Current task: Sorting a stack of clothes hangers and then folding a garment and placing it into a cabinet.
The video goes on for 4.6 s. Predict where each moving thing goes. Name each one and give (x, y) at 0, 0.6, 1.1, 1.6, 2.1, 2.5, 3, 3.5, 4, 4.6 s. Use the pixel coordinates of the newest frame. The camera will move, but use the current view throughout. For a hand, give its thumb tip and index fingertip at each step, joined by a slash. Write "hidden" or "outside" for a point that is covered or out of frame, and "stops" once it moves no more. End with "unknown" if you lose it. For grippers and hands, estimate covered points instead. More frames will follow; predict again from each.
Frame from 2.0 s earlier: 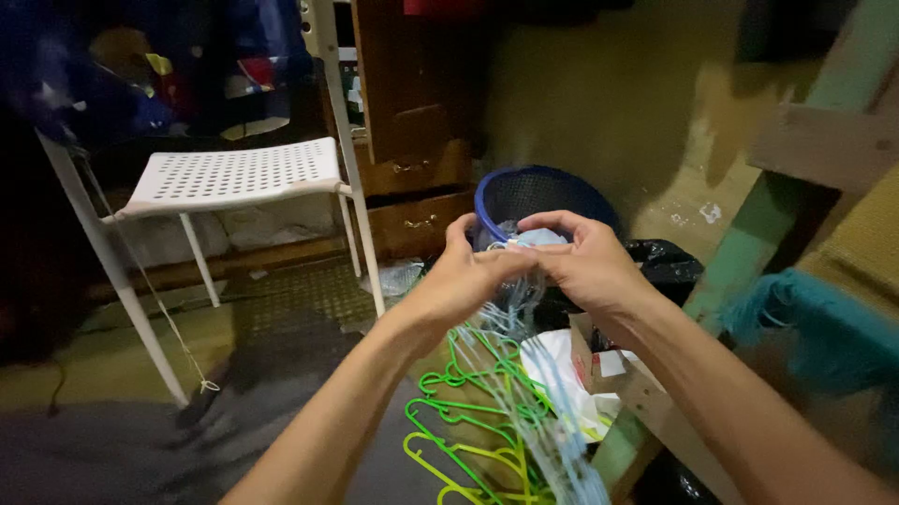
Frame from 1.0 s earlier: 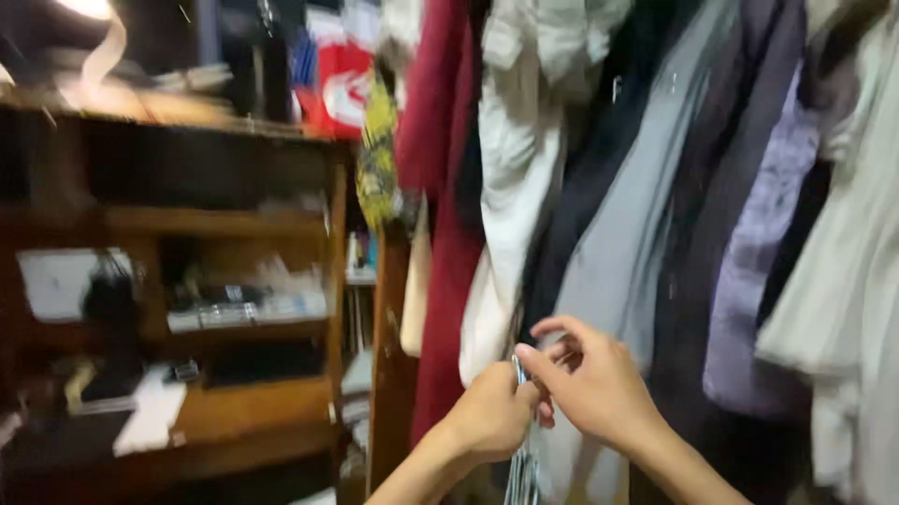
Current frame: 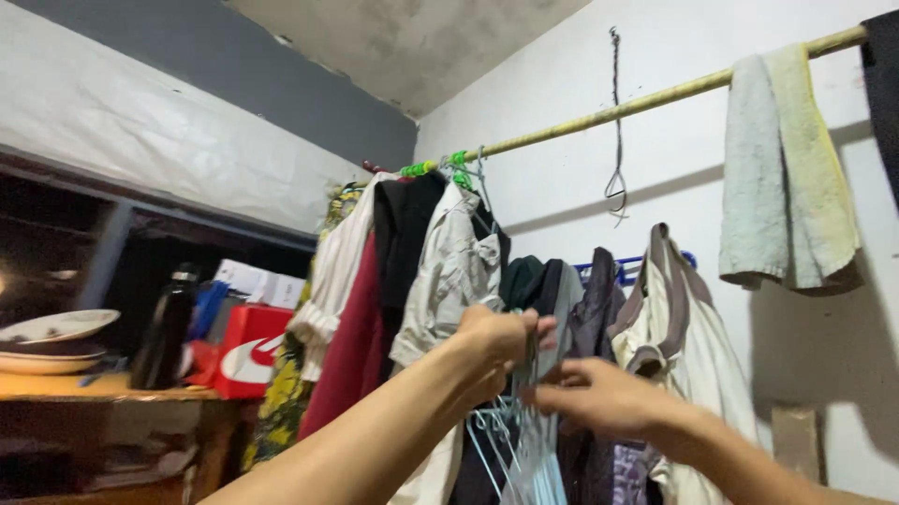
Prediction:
bunch of light blue wire hangers: (527, 435) (625, 364) (646, 334) (622, 230) (665, 134) (699, 135) (699, 137) (739, 136) (835, 109) (868, 103)
left hand: (517, 328)/(538, 318) (613, 243)/(631, 251) (646, 221)/(668, 218) (622, 209)/(609, 189) (598, 219)/(593, 207) (610, 227)/(604, 219) (620, 225)/(614, 218) (639, 219)/(633, 215) (669, 227)/(663, 215) (713, 225)/(707, 210)
right hand: (532, 395)/(531, 397) (662, 353)/(688, 371) (721, 341)/(706, 281) (694, 213)/(695, 170) (694, 76)/(745, 74) (730, 86)/(753, 74) (742, 81)/(754, 74) (786, 74)/(794, 70) (881, 40)/outside outside

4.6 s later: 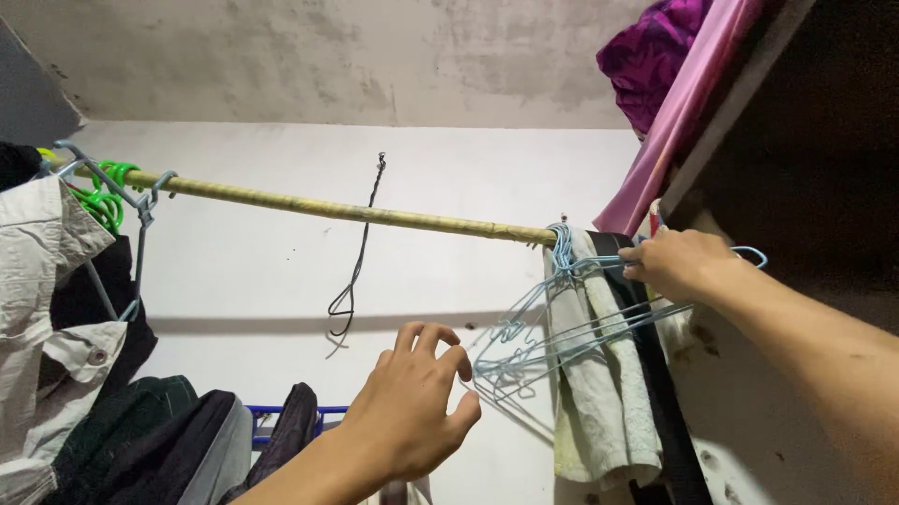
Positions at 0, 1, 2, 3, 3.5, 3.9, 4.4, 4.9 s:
bunch of light blue wire hangers: (583, 302) (470, 300) (383, 393) hidden hidden hidden hidden hidden
left hand: (472, 399)/(462, 375) (391, 418)/(388, 392) outside unknown
right hand: (626, 273)/(621, 257) (513, 276)/(508, 263) outside unknown

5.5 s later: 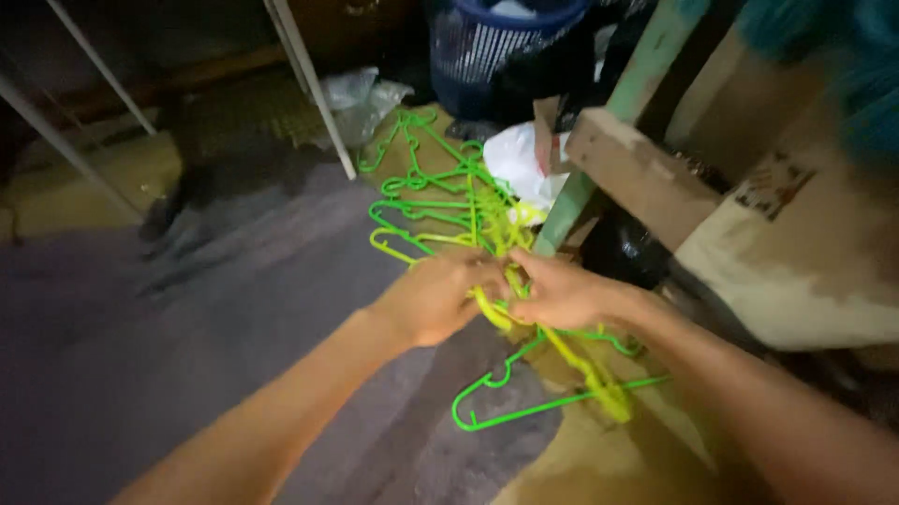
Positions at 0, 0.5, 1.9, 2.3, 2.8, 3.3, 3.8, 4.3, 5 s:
yellow plastic hanger: (562, 344) (399, 319) (368, 328) (366, 328) (371, 348) (366, 356) (384, 337) (340, 337) (289, 279)
green plastic hanger: (555, 382) (555, 382) (555, 382) (557, 393) (536, 361) (530, 370) (535, 352) (495, 380) (478, 284)
left hand: (481, 303)/(501, 290) (409, 201)/(406, 238) (367, 246)/(378, 266) (359, 258)/(369, 277) (370, 262)/(374, 275) (400, 239)/(399, 225) (389, 187)/(396, 176) (419, 196)/(428, 192) (331, 151)/(326, 159)
right hand: (505, 315)/(505, 285) (520, 230)/(520, 211) (528, 330)/(509, 294) (507, 364)/(524, 357) (501, 325)/(506, 317) (448, 258)/(455, 252) (495, 167)/(494, 168) (457, 243)/(478, 264) (452, 173)/(484, 179)

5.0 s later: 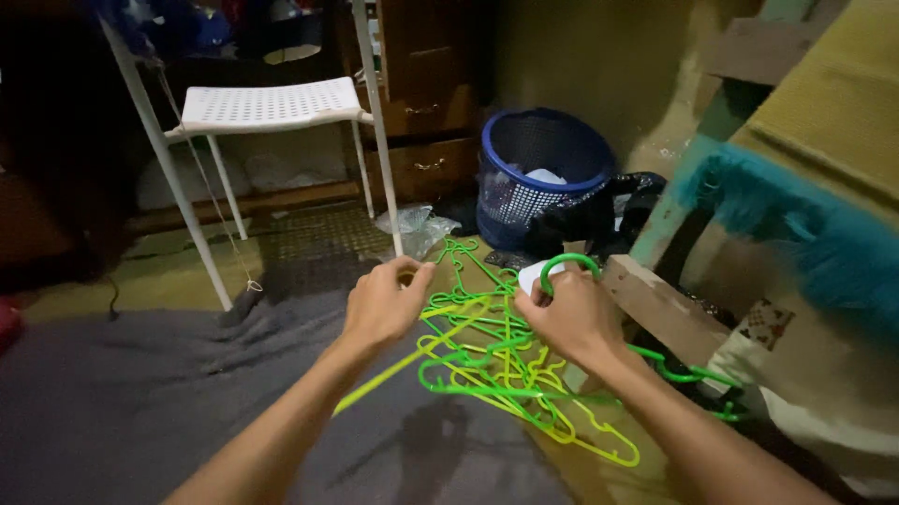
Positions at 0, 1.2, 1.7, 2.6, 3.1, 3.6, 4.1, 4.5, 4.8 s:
yellow plastic hanger: (407, 358) (418, 416) (372, 396) (365, 398) (406, 381) (393, 331) (377, 353) (377, 390) (376, 415)
green plastic hanger: (569, 365) (441, 425) (387, 396) (385, 399) (420, 384) (395, 335) (392, 356) (394, 388) (385, 408)
yellow plastic hanger: (528, 348) (528, 348) (532, 340) (485, 299) (466, 228) (456, 232) (397, 351) (396, 381) (389, 406)
left hand: (432, 269)/(420, 274) (414, 312)/(422, 311) (388, 323)/(396, 317) (405, 315)/(403, 310) (381, 253)/(385, 263) (374, 227)/(383, 237) (357, 245)/(357, 244) (358, 284)/(362, 278) (373, 317)/(379, 308)
right hand: (520, 293)/(544, 300) (536, 402)/(528, 384) (521, 396)/(530, 390) (553, 227)/(543, 238) (572, 224)/(570, 228) (559, 243)/(540, 247) (513, 329)/(522, 334) (536, 355)/(534, 348) (534, 388)/(542, 380)

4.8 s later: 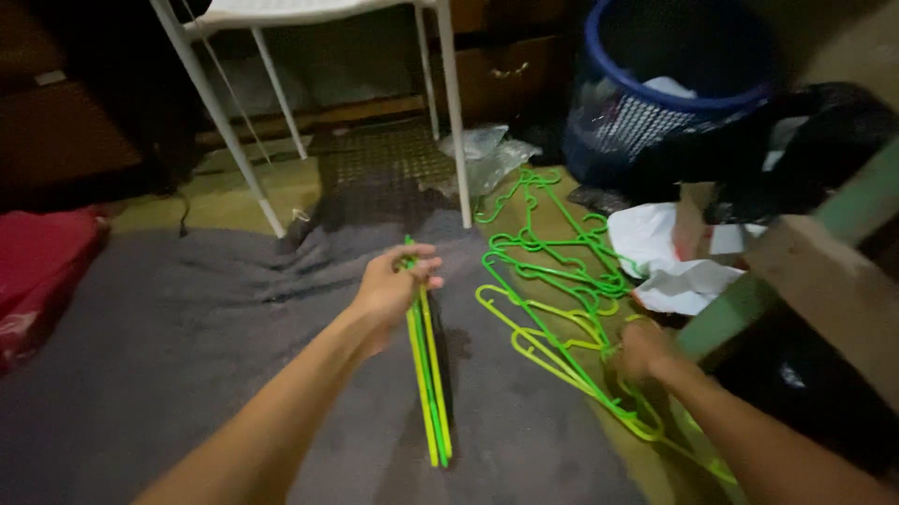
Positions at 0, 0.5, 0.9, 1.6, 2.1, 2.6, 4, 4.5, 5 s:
yellow plastic hanger: (421, 372) (414, 375) (394, 372) (364, 388) hidden hidden hidden hidden hidden
green plastic hanger: (430, 372) (432, 375) (413, 372) (383, 384) hidden hidden hidden hidden hidden
green plastic hanger: (555, 320) (558, 299) (555, 285) (531, 418) (558, 457) (631, 469) (481, 288) (433, 382) (467, 368)
yellow plastic hanger: (562, 353) (562, 353) (562, 353) (562, 353) (562, 353) (562, 353) (562, 353) (562, 353) (587, 357)
left hand: (425, 260)/(433, 249) (431, 279)/(441, 269) (420, 262)/(433, 263) (408, 296)/(413, 290) (495, 326)/(493, 324) (466, 338)/(461, 315) (419, 228)/(419, 235) (391, 254)/(368, 240) (437, 281)/(430, 268)
right hand: (613, 354)/(623, 345) (607, 339)/(617, 344) (574, 264)/(574, 277) (605, 316)/(584, 321) (584, 352)/(573, 357) (589, 376)/(631, 363) (508, 308)/(497, 293) (608, 306)/(610, 297) (633, 385)/(638, 378)

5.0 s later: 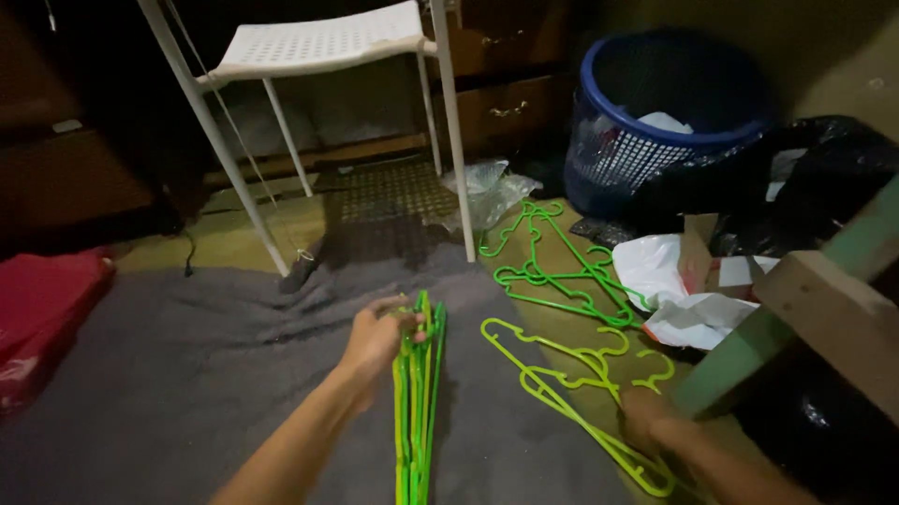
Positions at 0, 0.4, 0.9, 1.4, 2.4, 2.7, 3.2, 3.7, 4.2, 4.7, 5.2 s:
green plastic hanger: (433, 407) (434, 390) (402, 401) hidden hidden hidden hidden hidden hidden hidden hidden
yellow plastic hanger: (576, 390) (555, 349) (531, 412) (454, 238) (481, 357) (454, 361) hidden hidden hidden hidden hidden
green plastic hanger: (562, 260) (562, 260) (562, 260) (562, 260) (562, 260) (562, 260) (571, 259) (514, 330) (504, 346) (478, 363) (453, 397)
left hand: (413, 317)/(408, 303) (415, 320)/(421, 313) (397, 323)/(398, 327) (432, 76)/(414, 93) (432, 228)/(423, 217) (419, 303)/(416, 293) (435, 299)/(434, 289) (389, 312)/(394, 306) (392, 292)/(385, 287) (390, 261)/(392, 251) (419, 298)/(422, 299)
right hand: (626, 419)/(631, 412) (550, 359)/(550, 361) (522, 380)/(546, 394) (528, 226)/(546, 268) (565, 315)/(566, 301) (611, 337)/(601, 310) (611, 308)/(616, 301) (583, 244)/(581, 250) (581, 231)/(586, 249) (583, 246)/(578, 251) (643, 366)/(641, 353)

